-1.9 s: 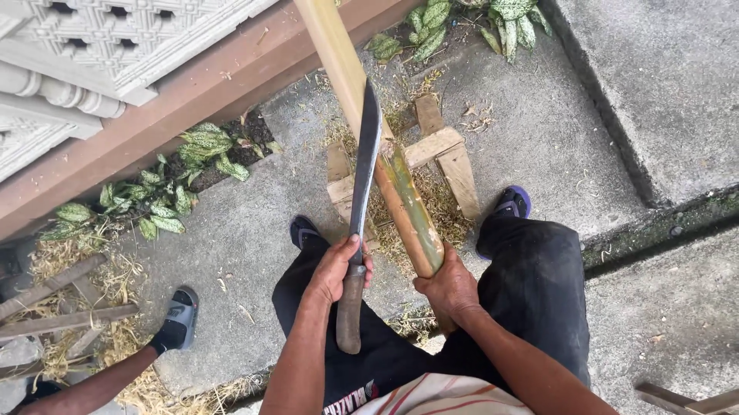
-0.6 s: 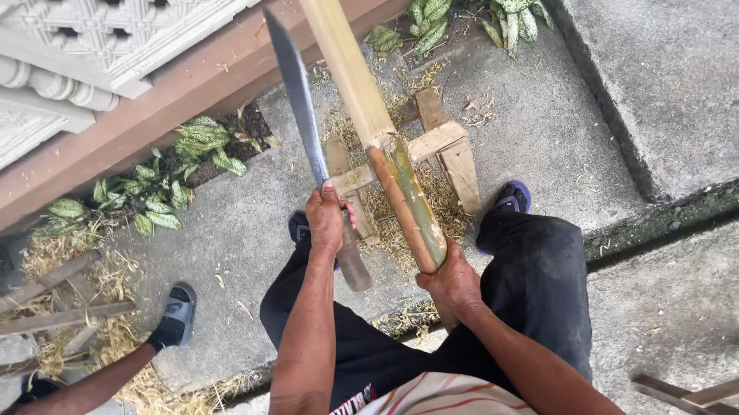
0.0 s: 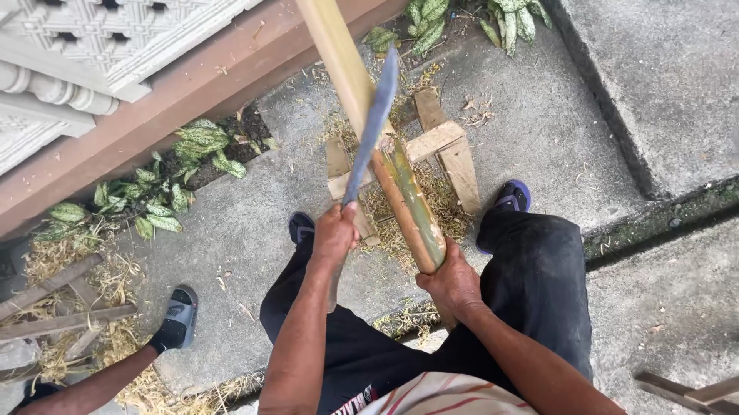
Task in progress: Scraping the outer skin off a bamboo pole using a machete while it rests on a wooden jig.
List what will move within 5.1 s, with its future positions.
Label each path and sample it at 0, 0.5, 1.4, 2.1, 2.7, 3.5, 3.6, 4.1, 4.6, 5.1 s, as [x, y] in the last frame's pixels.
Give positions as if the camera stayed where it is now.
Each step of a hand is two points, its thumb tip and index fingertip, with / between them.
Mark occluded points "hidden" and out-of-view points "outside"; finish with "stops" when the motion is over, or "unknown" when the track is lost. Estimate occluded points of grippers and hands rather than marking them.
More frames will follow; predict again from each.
machete with wooden handle: [356, 180] [319, 152] [361, 187] [364, 190] [338, 156] [385, 221] [383, 212] [349, 162] [361, 190] [369, 193]
bamboo pole: [383, 148] [384, 151] [386, 150] [388, 152] [387, 151] [389, 148] [392, 148] [388, 155] [387, 159] [387, 163]
left hand: [349, 198]/[354, 209] [341, 192]/[345, 201] [350, 201]/[354, 212] [354, 198]/[356, 212] [354, 192]/[358, 202] [387, 234]/[386, 249] [382, 230]/[381, 243] [341, 180]/[341, 195] [358, 202]/[355, 216] [366, 217]/[365, 231]
right hand: [420, 279]/[452, 235] [420, 281]/[452, 237] [421, 279]/[453, 235] [422, 275]/[452, 234] [423, 283]/[453, 239] [425, 283]/[444, 246] [427, 283]/[453, 240] [428, 288]/[454, 242] [453, 282]/[472, 247] [620, 377]/[649, 365]

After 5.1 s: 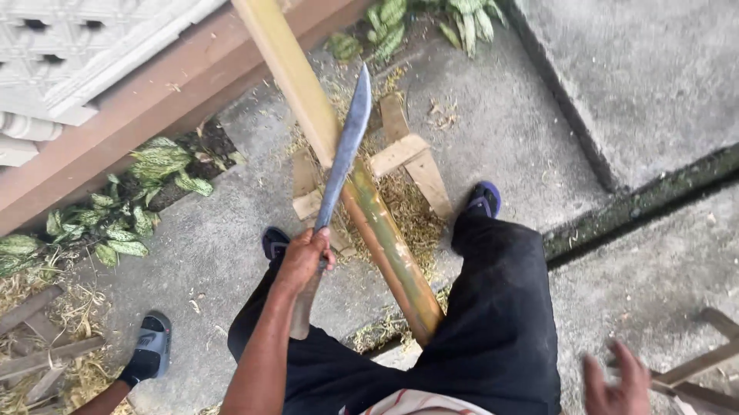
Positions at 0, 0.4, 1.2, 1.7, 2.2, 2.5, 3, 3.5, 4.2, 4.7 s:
machete with wooden handle: [329, 201] [286, 165] [307, 187] [269, 154] [274, 148] [258, 143] [311, 190] [290, 174] [308, 186] [271, 136]
left hand: [328, 225]/[328, 240] [285, 191]/[293, 210] [299, 201]/[295, 210] [277, 188]/[284, 197] [282, 185]/[290, 200] [279, 184]/[289, 196] [303, 199]/[309, 213] [289, 196]/[295, 207] [303, 197]/[302, 201] [292, 179]/[301, 189]
right hand: [584, 360]/[610, 346] [381, 287]/[407, 232] [380, 285]/[411, 232] [382, 284]/[410, 233] [383, 285]/[411, 234] [382, 285]/[411, 234] [385, 281]/[412, 229] stops

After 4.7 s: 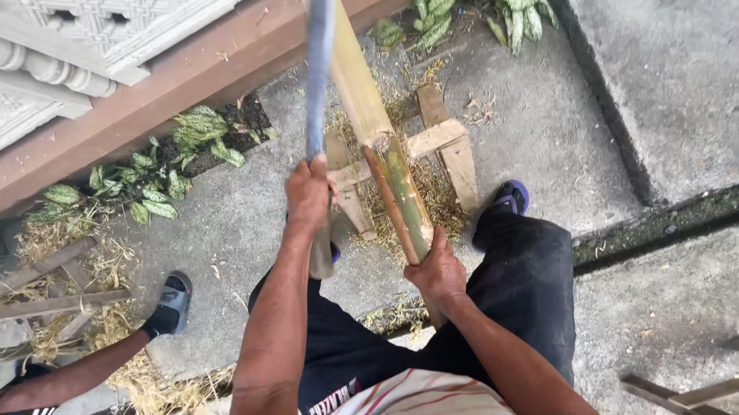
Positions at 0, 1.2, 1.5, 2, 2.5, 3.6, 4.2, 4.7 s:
machete with wooden handle: [315, 121] [333, 142] [375, 192] [312, 121] [330, 129] [367, 201] [366, 203] [356, 167]
left hand: [330, 163]/[336, 174] [337, 173]/[340, 189] [375, 215]/[372, 228] [333, 162]/[340, 176] [337, 168]/[344, 179] [361, 221]/[340, 222] [363, 215]/[341, 227] [357, 183]/[332, 199]
right hand: [408, 272]/[442, 225] [408, 275]/[442, 228] [407, 277]/[441, 229] [412, 285]/[444, 237] [413, 284]/[445, 237] [417, 279]/[450, 233] stops

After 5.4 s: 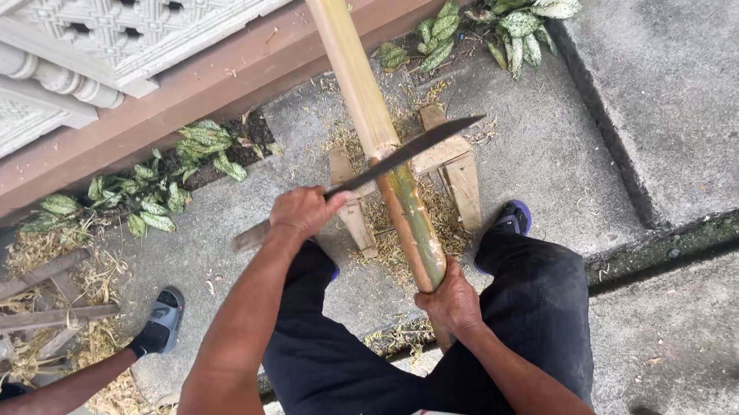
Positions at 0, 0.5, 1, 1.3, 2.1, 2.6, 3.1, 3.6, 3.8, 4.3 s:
machete with wooden handle: [357, 182] [357, 185] [372, 210] [397, 241] [325, 164] [331, 166] [365, 175] [331, 142] [359, 180] [348, 149]
left hand: [358, 209]/[326, 223] [356, 202]/[329, 211] [365, 219]/[337, 228] [387, 261]/[356, 258] [324, 189]/[313, 207] [340, 192]/[348, 203] [357, 182]/[356, 196] [340, 178]/[344, 192] [348, 183]/[350, 193] [356, 186]/[359, 195]

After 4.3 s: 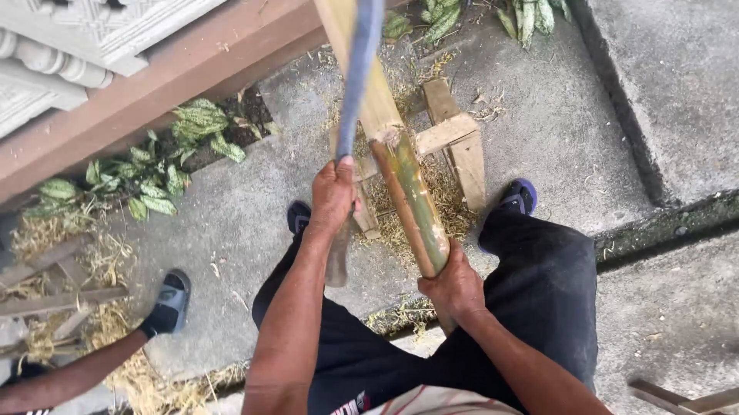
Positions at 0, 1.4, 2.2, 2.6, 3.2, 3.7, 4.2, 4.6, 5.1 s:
machete with wooden handle: [346, 129] [350, 131] [360, 139] [332, 120] [344, 125] [368, 163] [354, 130] [374, 155] [369, 147]
left hand: [356, 168]/[360, 177] [348, 162]/[353, 169] [349, 160]/[349, 174] [341, 148]/[348, 165] [349, 148]/[351, 164] [359, 157]/[357, 173] [362, 162]/[366, 174] [366, 159]/[368, 174] [371, 173]/[371, 186]

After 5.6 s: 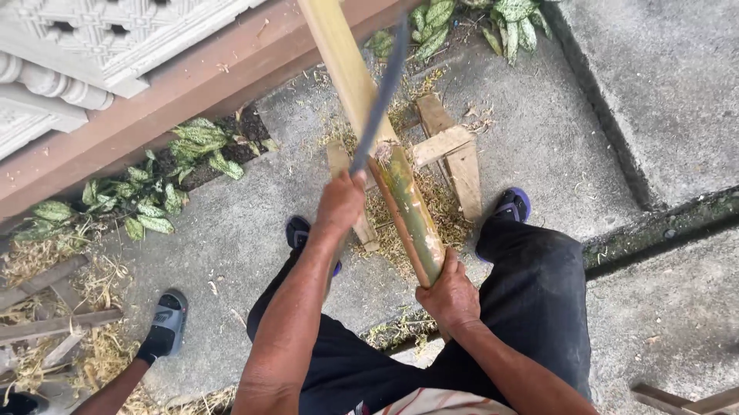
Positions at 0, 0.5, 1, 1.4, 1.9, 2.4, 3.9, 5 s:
machete with wooden handle: [363, 152] [352, 143] [382, 190] [389, 188] [368, 186] [337, 158] [383, 186] [367, 166]
bamboo pole: [386, 156] [386, 155] [388, 160] [385, 154] [389, 159] [386, 161] [398, 163] [406, 174]
left hand: [356, 169]/[350, 176] [359, 170]/[359, 181] [372, 187]/[374, 197] [380, 197]/[381, 207] [365, 195]/[366, 204] [355, 190]/[354, 199] [361, 199]/[358, 199] [349, 163]/[338, 183]
right hand: [420, 289]/[454, 245] [421, 290]/[455, 244] [421, 292]/[454, 246] [421, 292]/[454, 247] [422, 294]/[454, 249] [422, 295]/[455, 249] [426, 298]/[458, 252] [416, 132]/[438, 113]

